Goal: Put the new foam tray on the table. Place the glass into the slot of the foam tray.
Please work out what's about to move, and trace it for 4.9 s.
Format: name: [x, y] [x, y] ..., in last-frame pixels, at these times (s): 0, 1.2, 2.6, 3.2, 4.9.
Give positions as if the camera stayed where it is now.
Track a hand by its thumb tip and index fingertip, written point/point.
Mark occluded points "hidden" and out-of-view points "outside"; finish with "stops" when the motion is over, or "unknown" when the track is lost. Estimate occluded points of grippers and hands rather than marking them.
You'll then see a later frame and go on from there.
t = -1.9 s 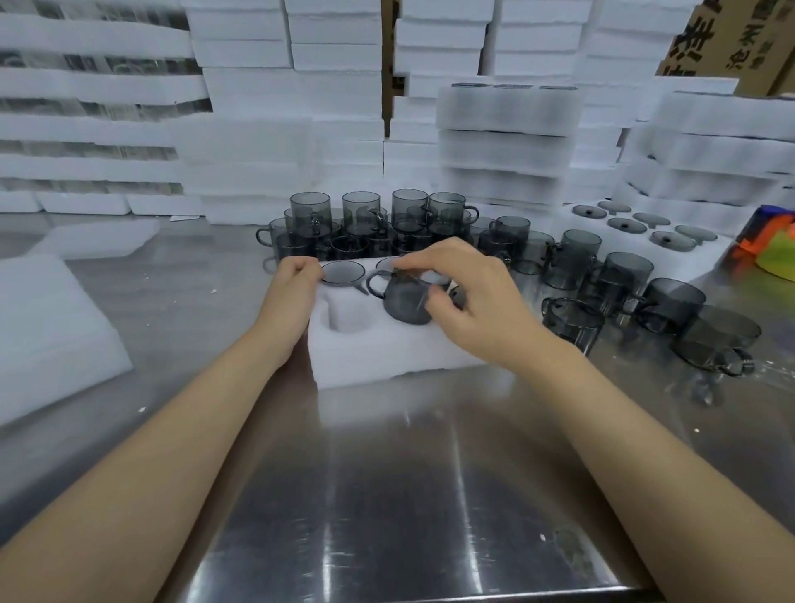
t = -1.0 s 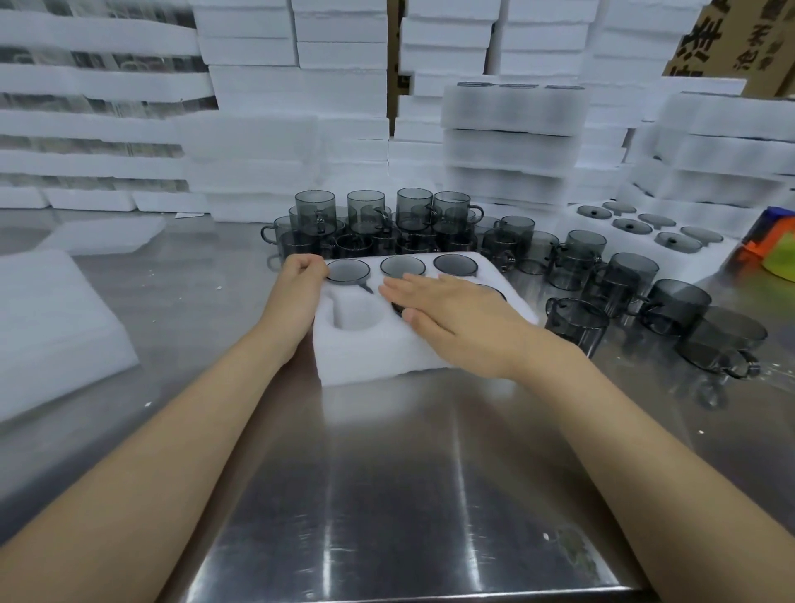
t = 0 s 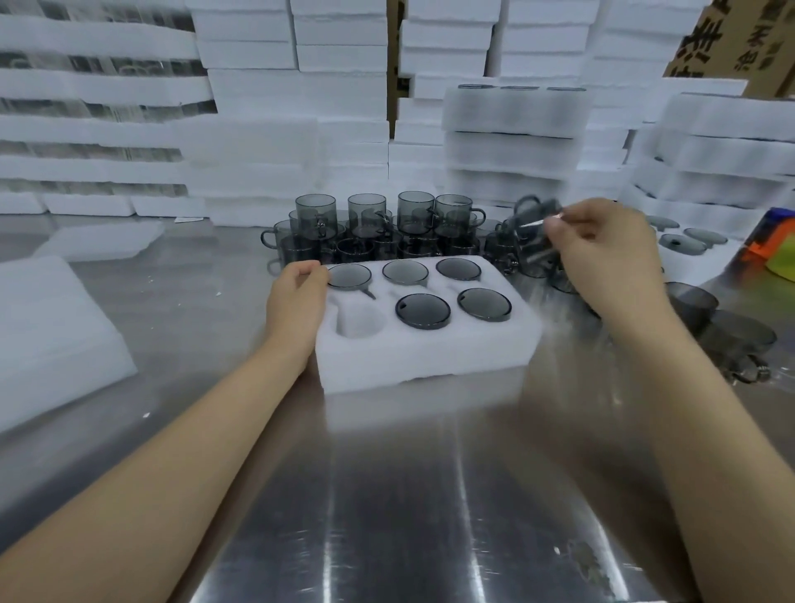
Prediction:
white foam tray: [422, 326] [447, 321] [458, 272] [669, 180] [674, 208]
smoky glass mug: [422, 311] [422, 311] [489, 245] hidden hidden
smoky glass mug: [539, 234] [376, 309] [409, 247] hidden hidden
left hand: [322, 271]/[327, 263] [352, 277]/[350, 258] [334, 262]/[354, 250] [347, 269]/[366, 253] [367, 284]/[381, 270]
right hand: [550, 213]/[548, 221] [370, 310]/[387, 333] [494, 314]/[478, 262] [693, 197]/[693, 166] unknown

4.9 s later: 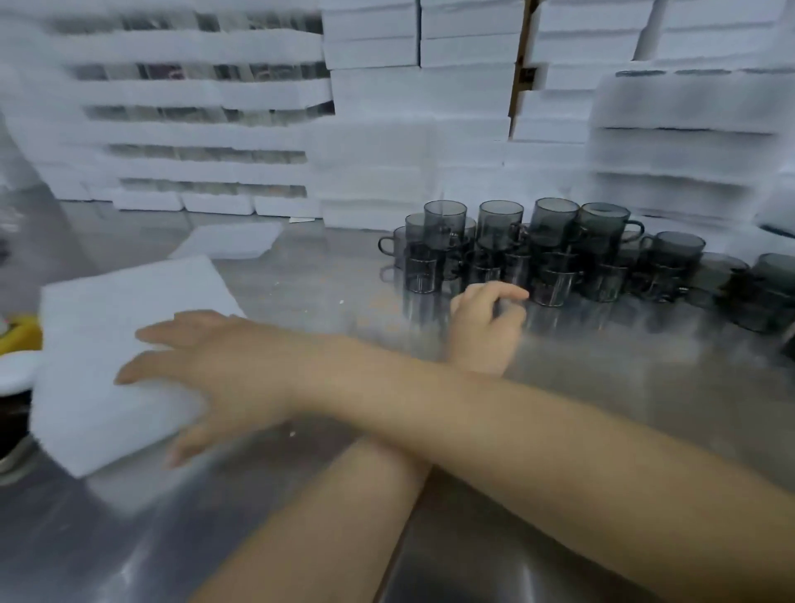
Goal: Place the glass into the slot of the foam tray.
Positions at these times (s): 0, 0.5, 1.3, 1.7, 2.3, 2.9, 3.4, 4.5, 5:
white foam tray: [130, 354] [306, 336] [590, 306] [577, 368] [612, 374] [609, 376] [641, 387] [657, 396] [657, 396]
smoky glass mug: hidden hidden hidden hidden hidden [671, 277] [689, 225] [554, 279] [563, 286]
left hand: [508, 307]/[525, 291] [526, 320]/[547, 319] [422, 289]/[442, 284] [436, 273]/[447, 269] [491, 312]/[488, 260] [483, 280]/[494, 266] [508, 323]/[533, 280] [560, 321]/[545, 249] [602, 333]/[574, 252]

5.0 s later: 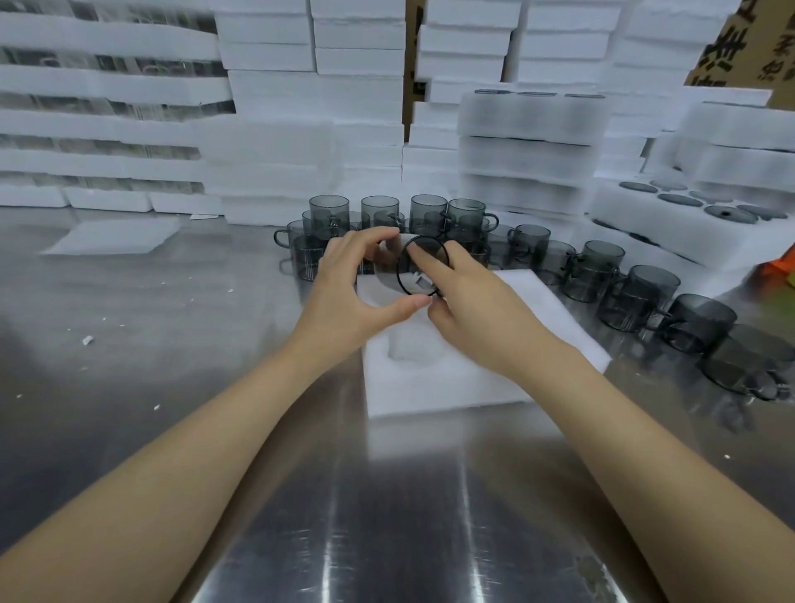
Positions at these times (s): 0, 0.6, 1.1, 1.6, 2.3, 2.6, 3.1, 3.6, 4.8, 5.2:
smoky glass mug: [414, 264] [418, 267] [407, 252] [333, 221] [399, 244] [410, 239] [404, 241] [370, 223] [417, 298] [404, 287]
left hand: [426, 296]/[404, 230] [425, 304]/[405, 236] [413, 283]/[383, 217] [310, 233]/[342, 200] [404, 288]/[380, 203] [419, 293]/[397, 203] [402, 290]/[387, 204] [379, 253]/[350, 203] [383, 294]/[409, 267] [398, 284]/[377, 250]
right hand: [433, 292]/[407, 235] [421, 294]/[414, 271] [451, 251]/[454, 252] [443, 268]/[433, 274] [430, 285]/[401, 235] [424, 291]/[400, 242] [432, 302]/[411, 291] [444, 253]/[443, 283] [415, 303]/[403, 298] [528, 251]/[508, 238]

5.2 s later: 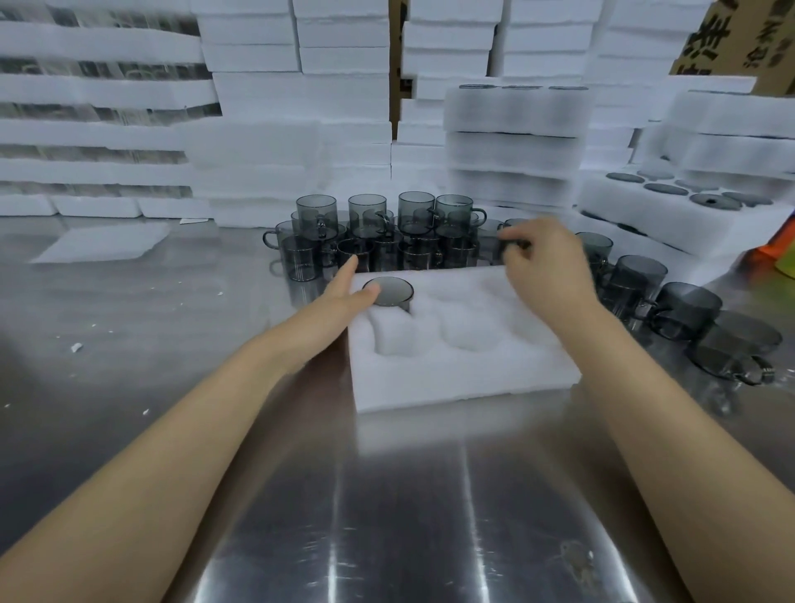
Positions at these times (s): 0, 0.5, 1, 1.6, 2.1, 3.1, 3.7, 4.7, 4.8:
white foam tray: [460, 338] [463, 338] [441, 322] stops
smoky glass mug: [572, 269] [574, 267] [518, 208] [435, 234] [444, 235] [429, 259] [428, 269] [430, 276] [430, 276]
left hand: [385, 282]/[364, 248] [386, 328]/[374, 246] [369, 307]/[352, 245] [372, 308]/[364, 250] [373, 309]/[370, 255] stops
right hand: [514, 245]/[494, 233] [557, 276]/[566, 247] [517, 223]/[509, 209] [451, 261]/[439, 257] [435, 267]/[456, 253] [455, 268]/[438, 250] [441, 282]/[435, 273] [462, 254]/[459, 245] [528, 252]/[535, 246]

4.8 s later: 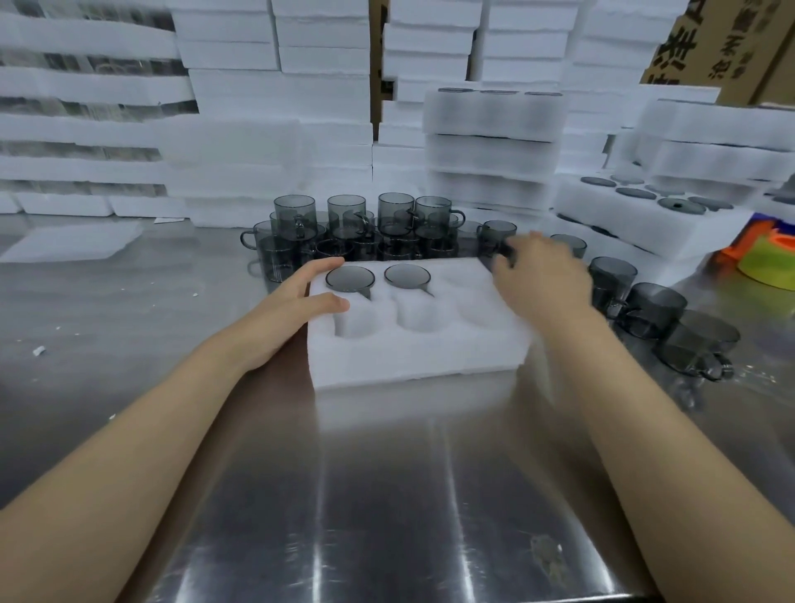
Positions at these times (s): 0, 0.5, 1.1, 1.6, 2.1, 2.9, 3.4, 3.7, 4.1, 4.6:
smoky glass mug: [594, 293] [573, 284] [462, 230] [416, 250] [472, 222] [463, 258] [458, 266] [461, 267] stops
smoky glass mug: [612, 279] [612, 279] [612, 279] [612, 279] [612, 279] [612, 279] [612, 279] [612, 279] [616, 278] [567, 297]
left hand: [350, 307]/[351, 261] [350, 308]/[354, 262] [350, 306]/[353, 262] [350, 306]/[353, 263] [350, 307]/[355, 263] [351, 307]/[355, 262] [353, 306]/[355, 261] [353, 306]/[356, 262] [351, 307]/[355, 262] [358, 296]/[339, 246]
right hand: [504, 253]/[512, 247] [529, 287]/[531, 264] [429, 257]/[463, 203] [402, 282]/[423, 219] [494, 201]/[468, 223] [464, 266]/[466, 235] [451, 275]/[436, 240] [445, 276]/[437, 258] [551, 279]/[564, 271] [531, 279]/[545, 289]

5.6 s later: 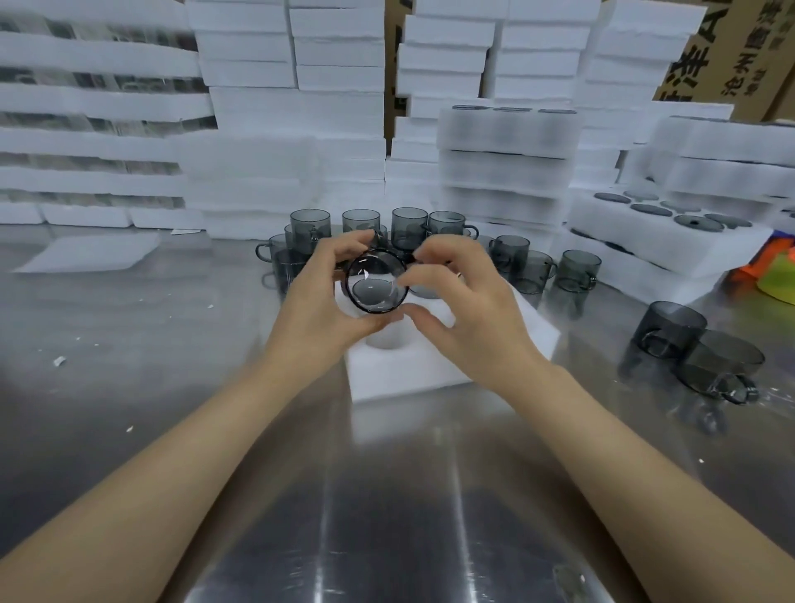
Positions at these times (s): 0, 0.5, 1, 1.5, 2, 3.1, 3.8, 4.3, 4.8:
smoky glass mug: [375, 281] [390, 260] [382, 313] [384, 320] [385, 330] [380, 326] stops
smoky glass mug: [670, 331] [670, 331] [670, 331] [670, 331] [670, 331] [566, 314] [529, 249] [452, 288] [452, 305]
left hand: [408, 313]/[374, 239] [407, 297]/[379, 227] [362, 262]/[372, 262] [366, 286]/[373, 304] [376, 305]/[378, 276] [361, 300]/[378, 284] [361, 298]/[377, 285] [367, 296]/[380, 285] [367, 296]/[380, 284]
right hand: [409, 292]/[400, 273] [392, 298]/[395, 236] [380, 324]/[382, 299] [387, 327]/[375, 269] [384, 371]/[378, 298] [560, 277]/[557, 273] [485, 256]/[530, 231] [409, 315]/[440, 250] [410, 299]/[442, 255]

